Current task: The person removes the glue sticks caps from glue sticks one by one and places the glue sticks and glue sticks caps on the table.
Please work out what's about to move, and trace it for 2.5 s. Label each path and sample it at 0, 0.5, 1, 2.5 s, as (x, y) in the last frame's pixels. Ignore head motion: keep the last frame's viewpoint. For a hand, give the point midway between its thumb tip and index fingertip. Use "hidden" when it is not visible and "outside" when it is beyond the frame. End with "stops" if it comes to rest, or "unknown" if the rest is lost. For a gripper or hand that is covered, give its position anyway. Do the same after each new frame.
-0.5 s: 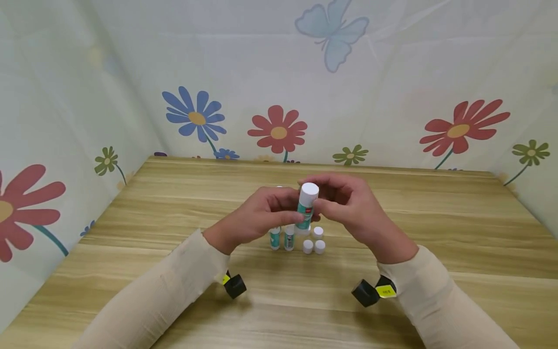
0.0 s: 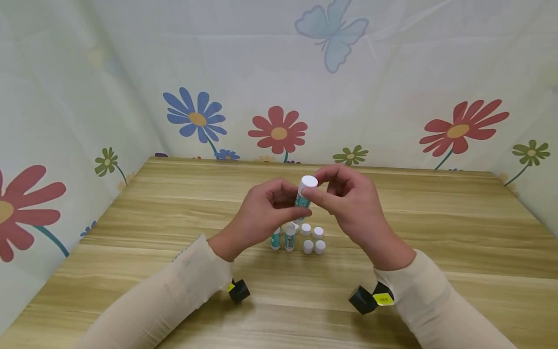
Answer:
white and teal glue stick: (303, 202) (302, 223) (304, 206) (265, 198)
white glue stick cap: (309, 184) (308, 202) (309, 187) (326, 214)
left hand: (310, 203) (312, 213) (311, 207) (271, 195)
right hand: (313, 186) (315, 195) (311, 188) (329, 212)

